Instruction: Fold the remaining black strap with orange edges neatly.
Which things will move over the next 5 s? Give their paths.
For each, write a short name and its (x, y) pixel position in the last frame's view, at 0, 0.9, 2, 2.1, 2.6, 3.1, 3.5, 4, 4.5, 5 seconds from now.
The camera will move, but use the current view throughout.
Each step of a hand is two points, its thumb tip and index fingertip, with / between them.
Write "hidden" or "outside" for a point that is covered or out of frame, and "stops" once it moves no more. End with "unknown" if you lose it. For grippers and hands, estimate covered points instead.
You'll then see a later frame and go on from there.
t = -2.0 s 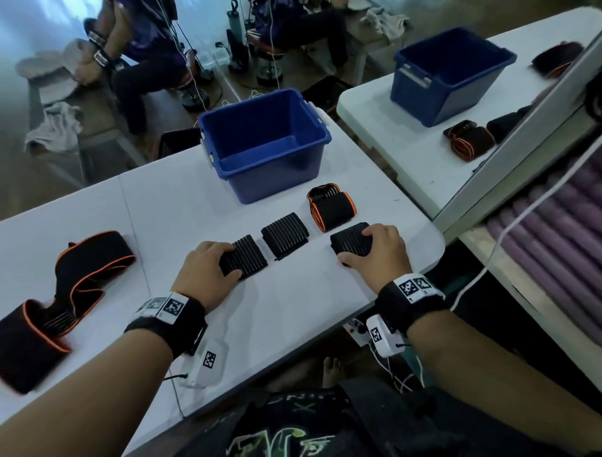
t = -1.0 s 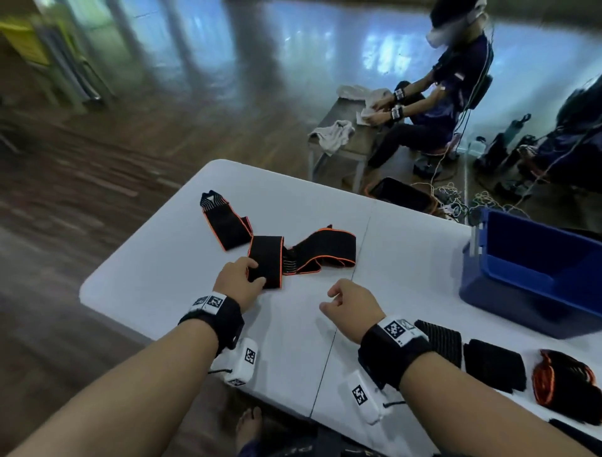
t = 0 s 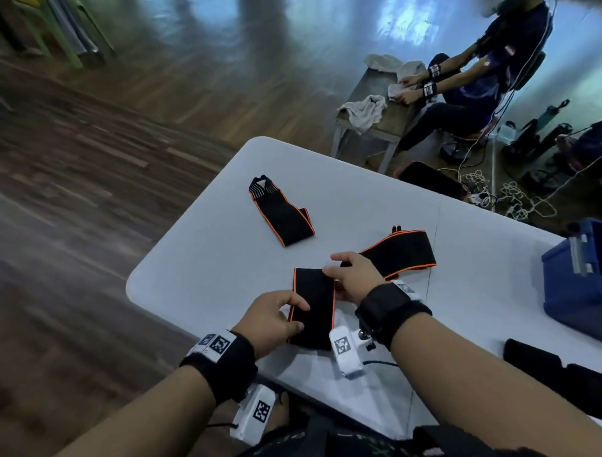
black strap with orange edges: (313, 303) (327, 282) (362, 246) (394, 233) (541, 267) (586, 268) outside (601, 282) (582, 296) (501, 315)
black strap with orange edges: (281, 213) (283, 214) (314, 156) (338, 155) (502, 237) (563, 232) outside (575, 277) (562, 292) (490, 312)
left hand: (298, 326)/(305, 312) (270, 209)/(268, 196) (309, 95)/(324, 80) (340, 76)/(360, 62) (572, 57)/outside outside outside outside outside (527, 237)/(542, 203)
right hand: (322, 270)/(328, 259) (339, 241)/(344, 216) (422, 170)/(421, 154) (455, 150)/(458, 134) outside outside outside outside outside (492, 382)/(503, 362)

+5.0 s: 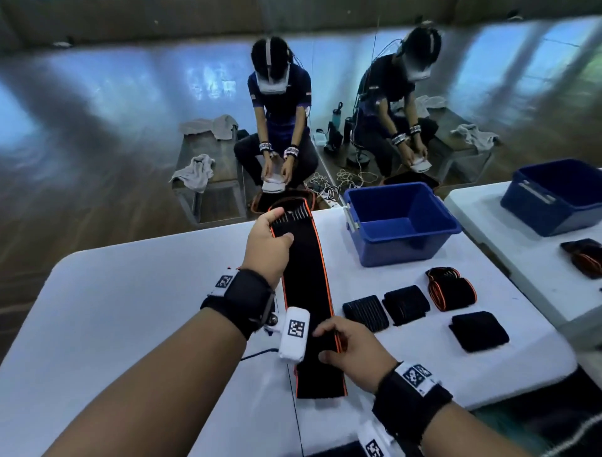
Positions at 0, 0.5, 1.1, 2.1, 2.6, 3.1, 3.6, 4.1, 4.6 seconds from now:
black strap with orange edges: (309, 300) (310, 341) (307, 332) (305, 332) (306, 331) (305, 330) (304, 326) stops
black strap with orange edges: (309, 300) (310, 341) (307, 332) (305, 332) (306, 331) (305, 330) (304, 326) stops
left hand: (288, 237)/(283, 210) (289, 289)/(287, 269) (292, 356)/(288, 359) (310, 411)/(304, 401) (301, 387)/(297, 396) (301, 396)/(301, 391) (308, 404)/(300, 372) (300, 370)/(293, 364) (315, 378)/(305, 361)
right hand: (321, 357)/(315, 338) (340, 393)/(341, 381) (350, 366)/(351, 378) (338, 400)/(336, 391) (331, 379)/(351, 389) (330, 384)/(329, 371) (332, 385)/(324, 364) (325, 354)/(343, 373) (319, 362)/(330, 362)

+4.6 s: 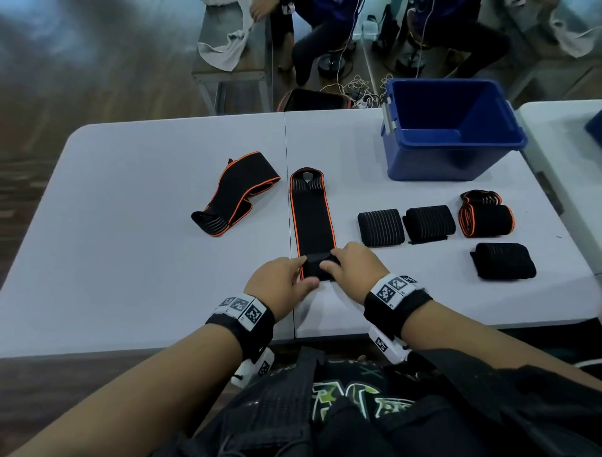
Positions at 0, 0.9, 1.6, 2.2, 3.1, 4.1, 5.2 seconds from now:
black strap with orange edges: (313, 226) (313, 228) (318, 231) (318, 239) (319, 256) (443, 278) (444, 264)
black strap with orange edges: (313, 226) (313, 228) (318, 231) (318, 239) (319, 256) (443, 278) (444, 264)
left hand: (316, 276)/(309, 260) (300, 253)/(291, 247) (303, 266)/(300, 238) (297, 236)/(294, 259) (301, 255)/(300, 255) (384, 231)/(377, 212) (233, 233)/(222, 210)
right hand: (323, 263)/(335, 265) (324, 248)/(342, 248) (326, 271)/(330, 237) (334, 241)/(340, 265) (330, 256)/(328, 252) (439, 286)/(465, 275) (315, 228)/(319, 232)

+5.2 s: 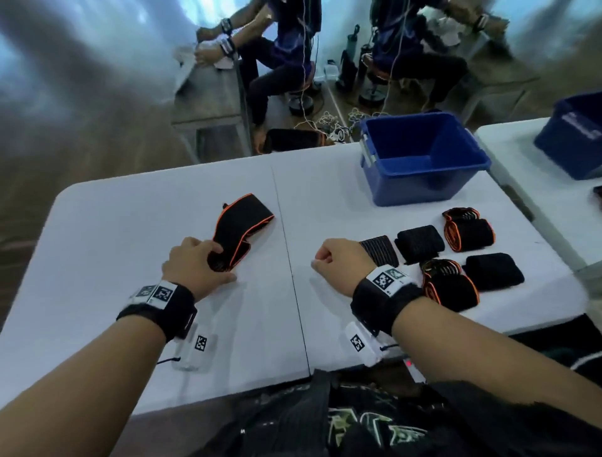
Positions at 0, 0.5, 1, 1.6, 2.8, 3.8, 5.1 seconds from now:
black strap with orange edges: (238, 229) (229, 236) (217, 227) (231, 179) (283, 263) (280, 266) (280, 261)
left hand: (235, 275)/(221, 254) (212, 278)/(214, 267) (191, 196)/(206, 193) (179, 94)/(165, 72) (259, 217)/(259, 189) (247, 304)/(261, 296) (275, 315)/(274, 304)
right hand: (316, 261)/(320, 264) (266, 264)/(268, 262) (218, 214)/(217, 207) (225, 51)/(242, 35) (301, 313)/(293, 291) (329, 315)/(305, 302) (309, 306)/(300, 297)

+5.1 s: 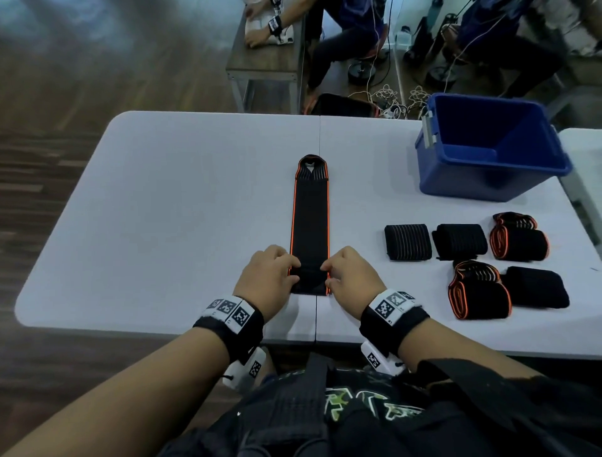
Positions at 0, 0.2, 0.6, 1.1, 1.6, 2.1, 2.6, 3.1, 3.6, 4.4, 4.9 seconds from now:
black strap with orange edges: (310, 226) (310, 225) (310, 223) (312, 220) (313, 219) (313, 217) (311, 217) (312, 226) (312, 226) (314, 229) (314, 241)
left hand: (295, 276)/(296, 267) (300, 277)/(300, 273) (300, 287)/(303, 263) (293, 254)/(285, 256) (297, 251)/(288, 241) (304, 275)/(299, 239) (300, 242)/(296, 253) (302, 246)/(288, 264) (301, 246)/(299, 230) (296, 235)/(288, 253) (295, 243)/(284, 255)
right hand: (330, 277)/(322, 266) (322, 283)/(320, 265) (323, 282)/(321, 272) (326, 252)/(338, 269) (329, 254)/(330, 246) (318, 270)/(326, 250) (331, 245)/(340, 262) (331, 244)/(340, 264) (333, 250)/(329, 240) (325, 240)/(335, 255) (326, 246)/(334, 265)

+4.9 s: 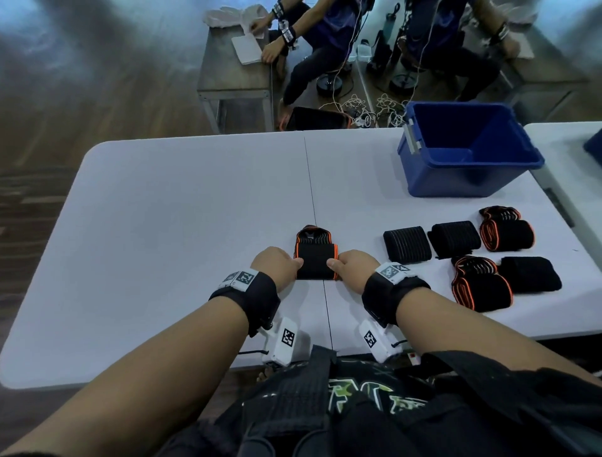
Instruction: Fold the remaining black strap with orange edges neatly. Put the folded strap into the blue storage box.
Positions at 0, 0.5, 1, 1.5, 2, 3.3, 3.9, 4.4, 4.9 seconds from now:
black strap with orange edges: (316, 255) (355, 291) (413, 297) (420, 299) stops
rolled black strap with orange edges: (506, 230) (506, 230) (506, 230) (506, 230) (506, 230) (491, 227) (519, 157) (409, 177) (415, 186)
blue plastic storage box: (468, 149) (468, 149) (468, 149) (468, 149) (468, 149) (444, 152) (435, 155) (442, 154) (440, 153)
left hand: (299, 260)/(289, 273) (340, 287)/(336, 277) (396, 293)/(391, 283) (399, 272)/(386, 255) (436, 171)/(412, 155) (404, 166)/(396, 141) (402, 173)/(386, 147) (408, 169)/(388, 143) (409, 169)/(386, 144)
right hand: (329, 259)/(340, 277) (372, 296)/(384, 312) (435, 318)/(440, 308) (501, 332)/(495, 322) (581, 261)/(578, 241) (506, 237)/(485, 206) (533, 172)/(513, 138) (416, 185)/(398, 170) (411, 193)/(401, 187)

